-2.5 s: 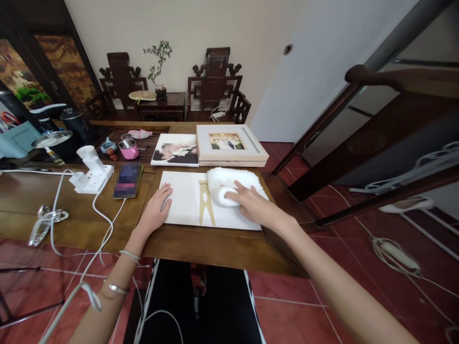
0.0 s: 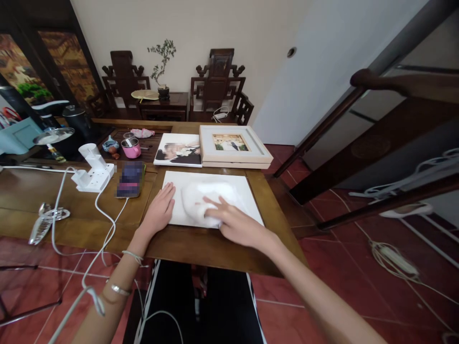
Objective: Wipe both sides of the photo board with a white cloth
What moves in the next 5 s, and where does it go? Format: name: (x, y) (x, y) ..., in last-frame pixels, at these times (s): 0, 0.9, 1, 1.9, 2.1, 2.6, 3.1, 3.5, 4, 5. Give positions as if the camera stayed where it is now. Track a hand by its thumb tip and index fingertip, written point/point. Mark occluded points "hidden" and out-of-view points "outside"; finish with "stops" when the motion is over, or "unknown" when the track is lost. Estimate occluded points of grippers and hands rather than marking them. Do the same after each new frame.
fluffy white cloth: (212, 204) (213, 196) (213, 187) (202, 180) (185, 178) (242, 186) (247, 205) (240, 182) (247, 207) (242, 197)
right hand: (229, 224)/(201, 220) (217, 216)/(195, 211) (208, 204)/(192, 196) (197, 192)/(181, 186) (181, 187)/(167, 184) (246, 206)/(229, 201) (258, 223)/(236, 216) (243, 201)/(227, 196) (264, 228)/(243, 224) (257, 215)/(235, 213)

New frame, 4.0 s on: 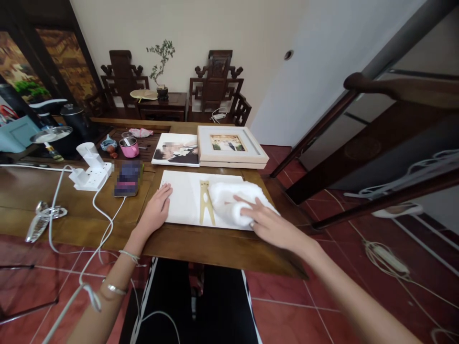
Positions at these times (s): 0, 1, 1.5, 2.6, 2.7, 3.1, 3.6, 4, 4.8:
fluffy white cloth: (242, 205) (238, 196) (226, 218) (212, 222) (208, 203) (200, 189) (205, 199) (190, 195) (185, 177)
left hand: (170, 199)/(175, 190) (170, 199)/(176, 189) (170, 198)/(176, 190) (171, 199)/(173, 186) (171, 199)/(174, 187) (170, 199)/(175, 187) (170, 199)/(175, 187) (161, 190)/(165, 178) (173, 200)/(176, 187)
right hand: (259, 226)/(238, 223) (252, 214)/(230, 212) (235, 246)/(212, 244) (217, 245)/(197, 244) (208, 220)/(195, 219) (192, 208)/(178, 203) (204, 215)/(191, 215) (181, 214)/(167, 211) (176, 183)/(167, 180)

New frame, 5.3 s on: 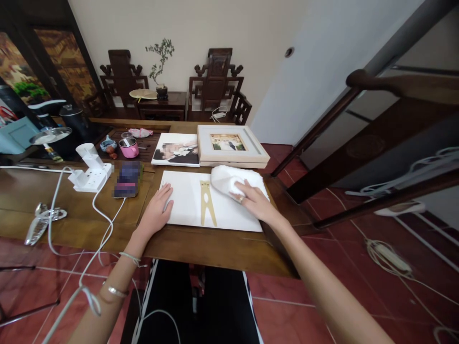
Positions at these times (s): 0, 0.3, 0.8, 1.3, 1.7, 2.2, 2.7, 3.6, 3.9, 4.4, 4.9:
fluffy white cloth: (239, 184) (252, 229) (240, 188) (256, 216) (240, 185) (247, 215) (236, 184) (236, 183) (250, 223) (234, 182) (222, 223)
right hand: (235, 196)/(227, 193) (265, 258)/(253, 262) (237, 199)/(228, 197) (280, 242)/(256, 246) (247, 203)/(224, 197) (266, 246)/(239, 246) (242, 203)/(223, 200) (236, 199)/(222, 195) (260, 253)/(241, 254) (229, 198)/(216, 190) (225, 253)/(204, 250)

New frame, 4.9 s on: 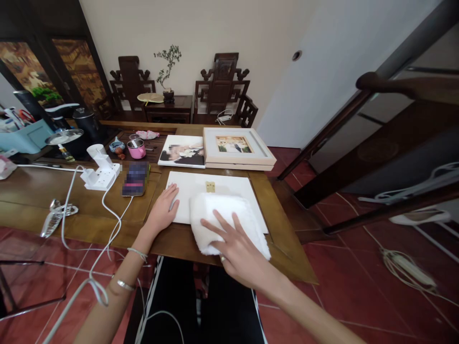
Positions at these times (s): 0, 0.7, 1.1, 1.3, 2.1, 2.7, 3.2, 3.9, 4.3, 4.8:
fluffy white cloth: (227, 224) (219, 211) (214, 195) (210, 182) (209, 184) (216, 197) (201, 176) (253, 216) (239, 179) (255, 209)
right hand: (230, 253)/(209, 250) (212, 235)/(194, 226) (209, 216)/(193, 208) (201, 198)/(190, 189) (198, 200)/(187, 193) (217, 216)/(201, 213) (194, 180)/(183, 178) (267, 244)/(252, 247) (238, 192)/(228, 193) (282, 236)/(260, 236)

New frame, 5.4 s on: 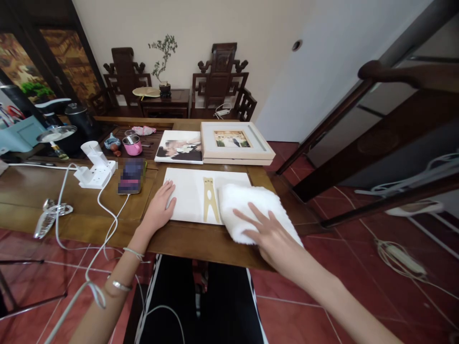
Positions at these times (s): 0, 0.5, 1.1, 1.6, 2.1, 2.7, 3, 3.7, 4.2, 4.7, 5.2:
fluffy white cloth: (255, 214) (241, 180) (251, 220) (237, 181) (246, 210) (239, 212) (235, 195) (221, 209) (209, 193) (209, 188) (211, 212)
right hand: (272, 242)/(243, 239) (249, 197)/(229, 196) (279, 252)/(245, 249) (240, 198)/(219, 191) (271, 238)/(240, 235) (249, 239)/(224, 237) (239, 218)/(216, 210) (220, 235)/(203, 234) (203, 213)/(188, 209) (203, 204)/(189, 200) (215, 235)/(196, 237)

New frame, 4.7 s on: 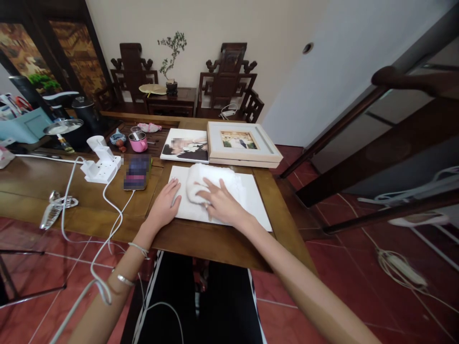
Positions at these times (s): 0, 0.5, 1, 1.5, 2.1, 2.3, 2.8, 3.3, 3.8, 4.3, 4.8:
fluffy white cloth: (214, 187) (216, 212) (209, 185) (213, 201) (205, 173) (235, 176) (271, 184) (255, 204) (246, 183) (260, 222) (245, 176)
right hand: (208, 204)/(194, 199) (220, 235)/(200, 236) (198, 201)/(186, 194) (217, 221)/(201, 217) (196, 177)/(190, 175) (229, 180)/(222, 180) (291, 211)/(265, 206) (275, 233)/(240, 225) (260, 202)/(234, 196) (285, 253)/(246, 246) (256, 194)/(232, 187)

